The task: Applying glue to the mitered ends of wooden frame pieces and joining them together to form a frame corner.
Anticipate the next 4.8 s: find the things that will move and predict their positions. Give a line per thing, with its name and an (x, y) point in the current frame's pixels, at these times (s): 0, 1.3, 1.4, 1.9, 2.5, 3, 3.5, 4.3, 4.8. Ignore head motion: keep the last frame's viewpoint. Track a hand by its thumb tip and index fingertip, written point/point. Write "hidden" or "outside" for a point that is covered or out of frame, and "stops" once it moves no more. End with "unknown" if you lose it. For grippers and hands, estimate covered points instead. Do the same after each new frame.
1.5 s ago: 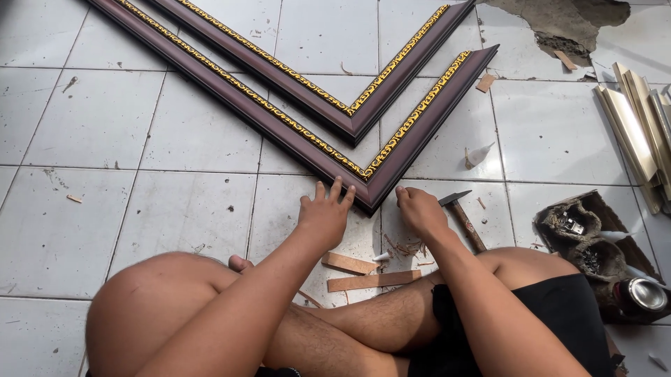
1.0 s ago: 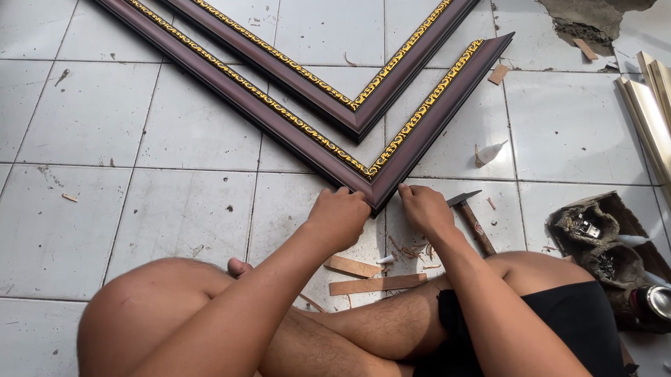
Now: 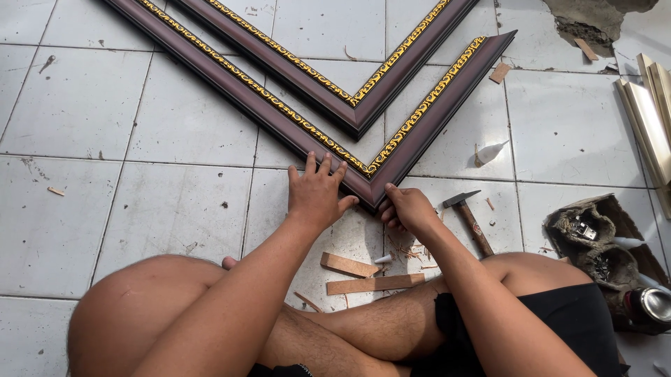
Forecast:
small white glue bottle: (489, 153) (489, 153) (489, 153) (489, 153) (489, 153) (489, 153) (486, 155) (388, 227) (383, 233)
right hand: (390, 189)/(382, 211) (362, 198)/(377, 222) (364, 202)/(376, 222) (361, 202)/(377, 224) (406, 192)/(402, 206) (534, 164)/(537, 161) (472, 163)/(505, 148) (386, 236)/(396, 234) (384, 243)/(393, 240)

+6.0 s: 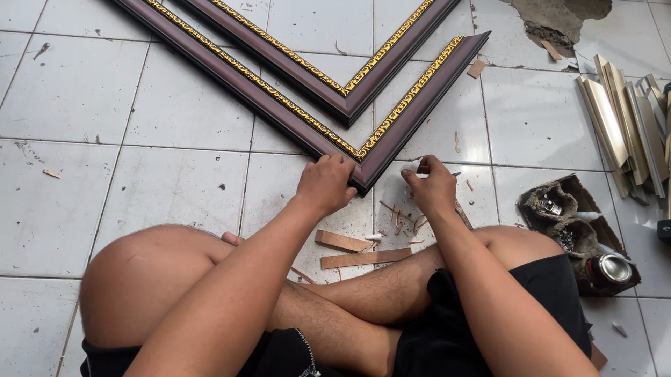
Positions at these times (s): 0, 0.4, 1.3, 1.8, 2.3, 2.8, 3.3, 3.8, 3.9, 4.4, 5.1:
small white glue bottle: (411, 170) (410, 174) (408, 172) (408, 172) (408, 172) (408, 172) (408, 172) (408, 172) (408, 172) (402, 177) (365, 212)
long thin wooden strip: (365, 258) (365, 258) (368, 211) (363, 209) (358, 201) (376, 189) stops
short wooden strip: (343, 242) (336, 237) (309, 247) stops
left hand: (355, 194)/(347, 180) (320, 238)/(328, 228) (338, 176)/(346, 155) (330, 173)/(350, 148) (334, 164)/(352, 148) (330, 167)/(350, 151) (329, 169)/(349, 153) (328, 171)/(350, 148) (327, 172)/(350, 144) (327, 200)/(351, 172) (332, 205)/(348, 174)
right hand: (404, 177)/(415, 168) (412, 183)/(427, 169) (386, 211)/(383, 208) (395, 207)/(388, 200) (390, 207)/(384, 197) (394, 203)/(393, 196) (402, 200)/(392, 198) (413, 216)/(410, 213) (409, 215)/(417, 205) (396, 180)/(405, 183) (367, 220)/(374, 219)

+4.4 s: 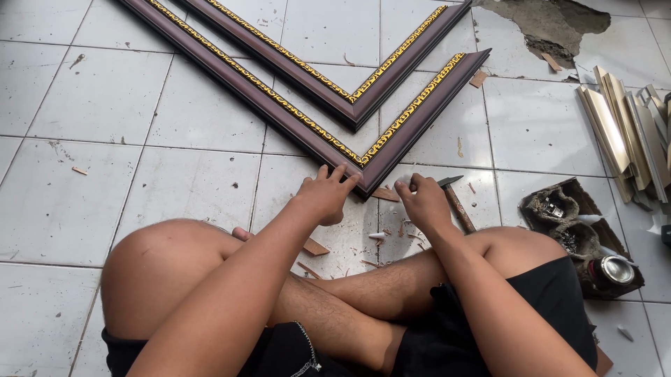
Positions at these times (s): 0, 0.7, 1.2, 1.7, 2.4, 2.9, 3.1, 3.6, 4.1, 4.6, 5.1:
small white glue bottle: (405, 182) (369, 216) (370, 216) (370, 216) (370, 215) (370, 215) (370, 215) (370, 215) (372, 215) (430, 163) (451, 160)
left hand: (331, 205)/(355, 178) (337, 210)/(352, 181) (341, 212)/(352, 181) (344, 213)/(352, 181) (345, 214)/(353, 181) (346, 214)/(353, 181) (346, 214)/(352, 181) (346, 215)/(353, 181) (346, 215)/(353, 180) (346, 215)/(353, 181) (350, 209)/(353, 168)
right hand: (399, 185)/(408, 189) (371, 224)/(378, 224) (370, 224)/(377, 223) (369, 224)/(376, 224) (371, 224)/(374, 224) (370, 223)/(374, 225) (370, 224)/(375, 225) (370, 223)/(374, 224) (373, 221)/(378, 224) (425, 169)/(434, 164) (444, 166)/(457, 163)

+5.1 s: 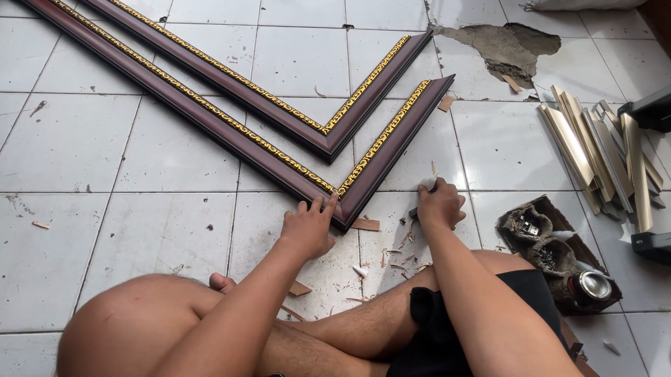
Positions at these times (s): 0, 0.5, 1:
left hand: (331, 240)/(333, 197) (328, 240)/(329, 193) (316, 240)/(326, 200)
right hand: (423, 189)/(435, 185) (429, 194)/(448, 183) (348, 236)/(363, 226)

